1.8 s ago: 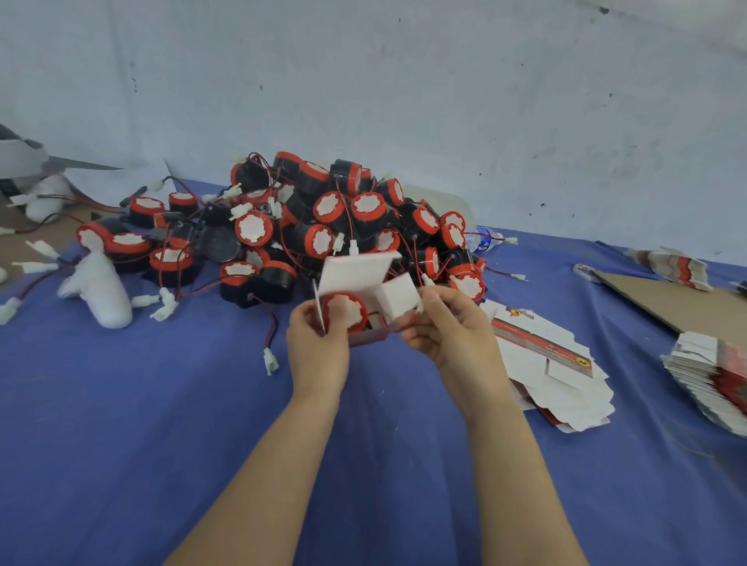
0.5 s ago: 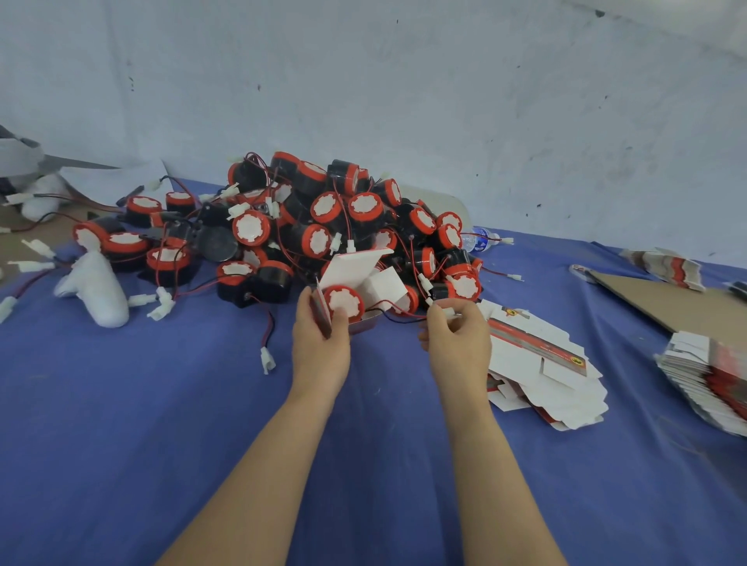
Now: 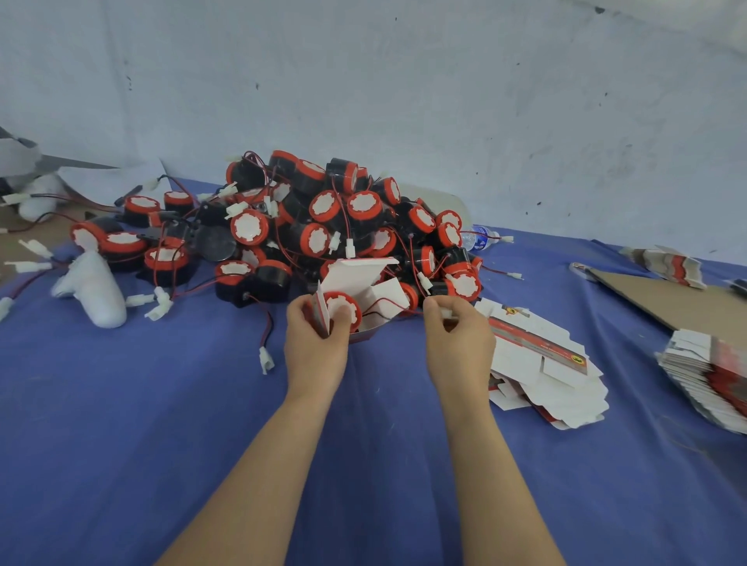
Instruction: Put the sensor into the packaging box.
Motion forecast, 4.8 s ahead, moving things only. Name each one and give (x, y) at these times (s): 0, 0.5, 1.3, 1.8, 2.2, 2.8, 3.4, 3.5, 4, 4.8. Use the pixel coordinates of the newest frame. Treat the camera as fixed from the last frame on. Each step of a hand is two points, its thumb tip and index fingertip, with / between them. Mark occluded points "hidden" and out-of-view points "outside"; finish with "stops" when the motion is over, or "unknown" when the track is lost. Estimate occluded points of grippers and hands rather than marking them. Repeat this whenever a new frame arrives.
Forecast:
red and white packaging box: (360, 301) (394, 319) (383, 315) (385, 315) (380, 312) (385, 312) (386, 315) (379, 310) (367, 300) (391, 310)
red and black wired sensor: (341, 310) (372, 319) (367, 321) (375, 326) (370, 317) (374, 318) (380, 320) (370, 319) (357, 307) (380, 316)
left hand: (344, 301)/(321, 292) (377, 310)/(376, 302) (368, 310)/(360, 303) (377, 315)/(362, 303) (368, 307)/(354, 290) (370, 309)/(345, 281) (377, 313)/(353, 289) (367, 311)/(352, 295) (355, 302)/(337, 291) (381, 308)/(357, 282)
right hand: (434, 298)/(425, 293) (479, 302)/(479, 295) (399, 314)/(399, 303) (411, 326)/(408, 319) (393, 321)/(397, 306) (427, 315)/(427, 302) (423, 327)/(397, 315) (407, 330)/(384, 322) (376, 314)/(373, 330) (414, 299)/(422, 300)

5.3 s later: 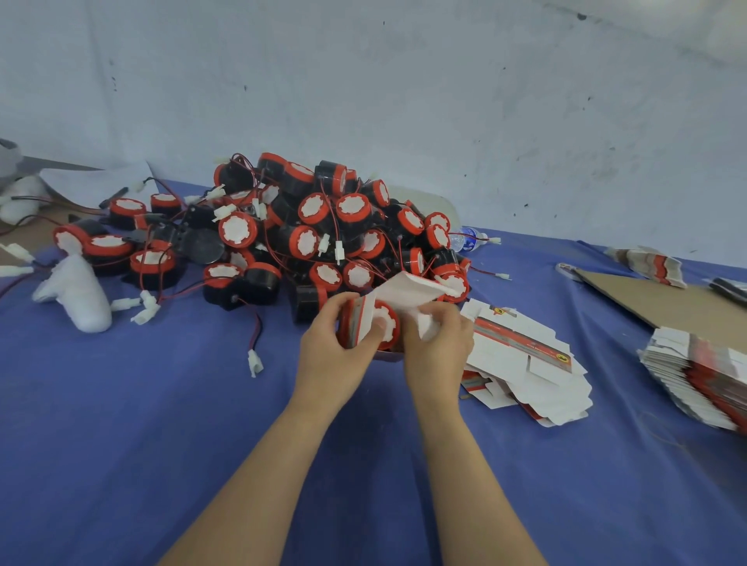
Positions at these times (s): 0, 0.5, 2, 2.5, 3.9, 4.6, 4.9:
red and white packaging box: (394, 317) (359, 315) (374, 333) (372, 338) (366, 336) (368, 330) (374, 320)
red and black wired sensor: (383, 324) (342, 318) hidden hidden hidden hidden hidden
left hand: (379, 316)/(361, 292) (343, 309)/(345, 298) (362, 301)/(359, 285) (349, 324)/(357, 294) (344, 317)/(348, 292) (355, 318)/(346, 283) (347, 311)/(340, 284)
right hand: (407, 308)/(421, 300) (393, 297)/(392, 296) (386, 308)/(380, 302) (379, 316)/(375, 306) (379, 321)/(374, 305) (391, 321)/(381, 310) (395, 318)/(396, 291)

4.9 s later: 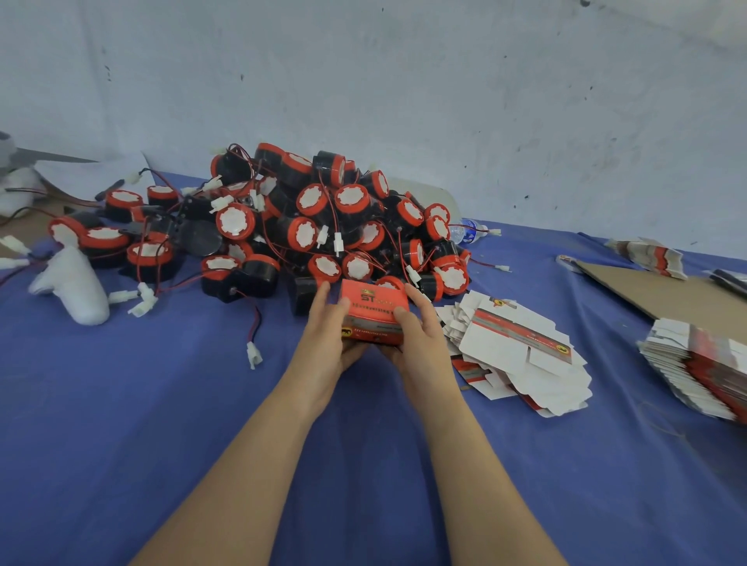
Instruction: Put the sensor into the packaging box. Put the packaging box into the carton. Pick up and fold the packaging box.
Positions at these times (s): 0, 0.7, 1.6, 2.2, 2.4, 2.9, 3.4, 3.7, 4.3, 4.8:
red and white packaging box: (373, 312) outside hidden hidden hidden hidden hidden hidden hidden hidden
red and white packaging box: (519, 337) (519, 337) (519, 337) (517, 312) (490, 274) (353, 286) (347, 293) (365, 293) (308, 292) (358, 286)
left hand: (347, 302)/(339, 276) outside (637, 325)/(622, 331) (471, 323)/(464, 306) (464, 274)/(448, 261) (348, 264)/(314, 256) (356, 276)/(308, 278) (354, 294)/(286, 248) (301, 288)/(273, 273) (324, 285)/(326, 251)
right hand: (394, 309)/(396, 282) outside (706, 373)/(679, 348) (567, 344)/(577, 328) (528, 301)/(522, 287) (402, 286)/(391, 271) (394, 293)/(378, 295) (402, 289)/(385, 300) (367, 296)/(354, 283) (396, 282)/(397, 261)

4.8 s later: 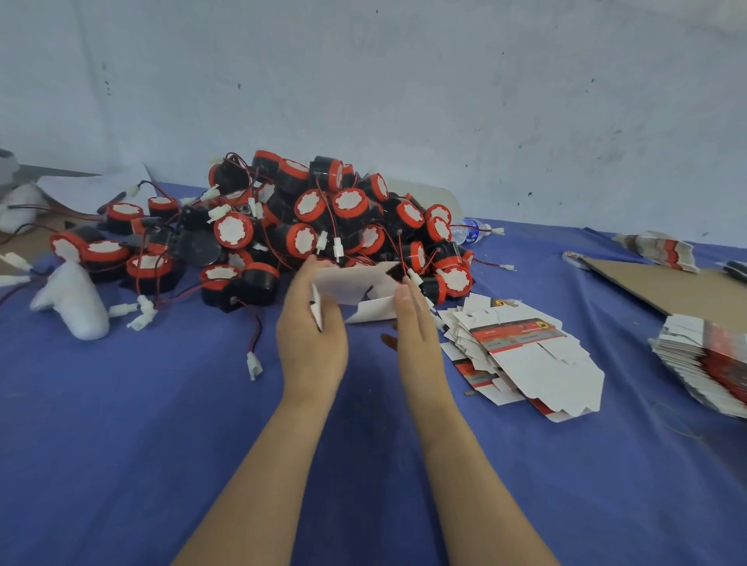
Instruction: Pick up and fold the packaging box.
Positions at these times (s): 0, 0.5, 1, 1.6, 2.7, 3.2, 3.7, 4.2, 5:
red and white packaging box: (357, 293) (389, 320) (369, 320) (364, 310) (362, 314) (384, 314) (375, 320) (379, 284) (373, 315)
left hand: (322, 293)/(324, 258) (354, 302)/(375, 292) (334, 290)/(342, 272) (334, 308)/(327, 265) (341, 314)/(345, 280) (365, 304)/(371, 280) (357, 327)/(359, 287) (342, 301)/(347, 278) (341, 312)/(346, 291)
right hand: (395, 287)/(396, 266) (414, 301)/(398, 310) (395, 302)/(385, 283) (397, 300)/(380, 301) (385, 328)/(388, 284) (414, 299)/(405, 288) (383, 320)/(396, 289) (363, 302)/(367, 294) (392, 310)/(385, 307)

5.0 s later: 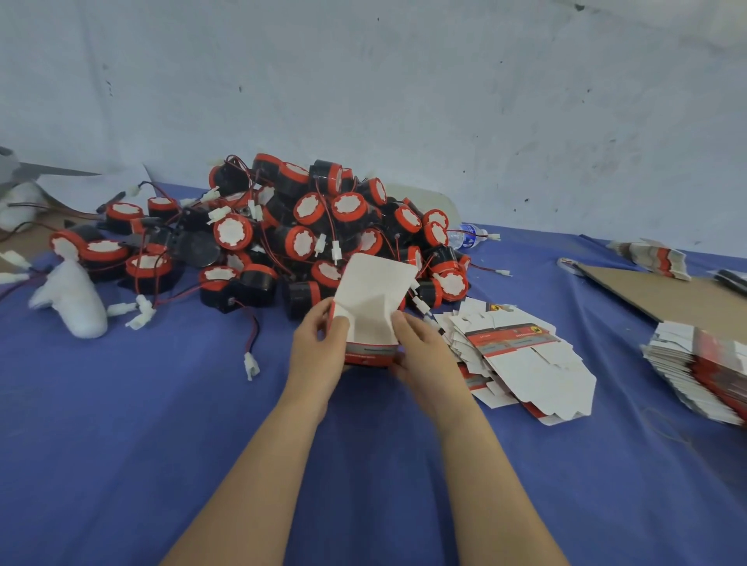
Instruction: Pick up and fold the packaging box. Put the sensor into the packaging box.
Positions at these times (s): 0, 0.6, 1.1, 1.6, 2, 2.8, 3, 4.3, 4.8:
red and white packaging box: (370, 317) (361, 312) (371, 327) (356, 309) (374, 315) (268, 274) (239, 262) (358, 306) (378, 329)
red and black wired sensor: (302, 299) (302, 299) (302, 299) (302, 299) (302, 299) (292, 299) (283, 310) (355, 323) (363, 339)
left hand: (338, 314)/(344, 293) (334, 284)/(341, 286) (332, 278)/(376, 289) (303, 282)/(315, 264) (351, 297)/(344, 286) unknown
right hand: (389, 313)/(382, 310) (445, 287)/(399, 292) (392, 324)/(381, 322) (403, 289)/(375, 312) (420, 306)/(389, 326) (303, 319)/(295, 272) (284, 326)/(287, 285) (351, 318)/(362, 326) (434, 278)/(442, 273)

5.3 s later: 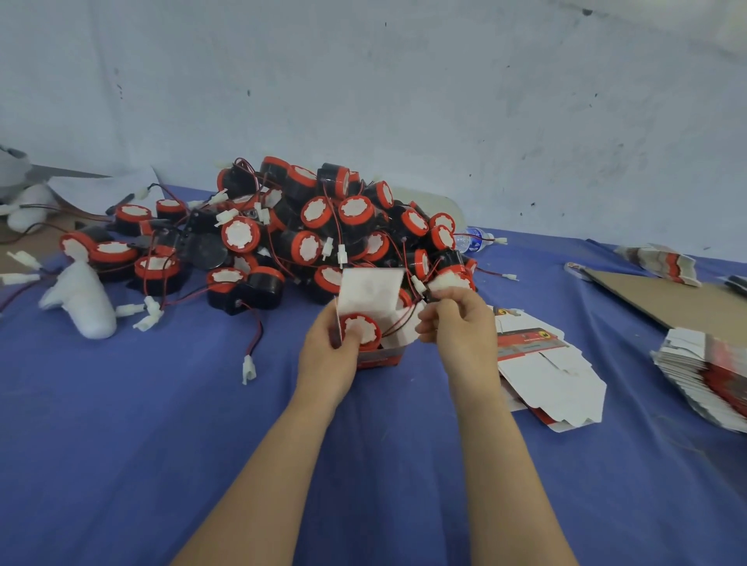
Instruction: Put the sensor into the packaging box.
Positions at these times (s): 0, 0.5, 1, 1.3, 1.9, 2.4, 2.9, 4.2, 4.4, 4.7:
red and white packaging box: (373, 323) (355, 308) (340, 295) (358, 298) (375, 307) (374, 305) (376, 306) (350, 306) (373, 311) (390, 318)
red and black wired sensor: (360, 331) (342, 318) (325, 309) (342, 313) (362, 323) (363, 320) (368, 323) (342, 319) (361, 322) (387, 330)
left hand: (358, 319)/(356, 292) (330, 303)/(329, 289) (308, 294)/(312, 285) (347, 298)/(329, 289) (366, 311)/(353, 298) (367, 309)/(352, 295) (368, 310)/(353, 297) (342, 307)/(339, 290) (358, 299)/(360, 284) (372, 308)/(379, 285)
right hand: (440, 305)/(426, 298) (394, 289)/(388, 309) (381, 319)/(372, 339) (451, 273)/(435, 294) (410, 305)/(416, 315) (412, 318)/(399, 310) (395, 314)/(389, 306) (394, 294)/(371, 300) (390, 312)/(400, 298) (402, 322)/(413, 293)

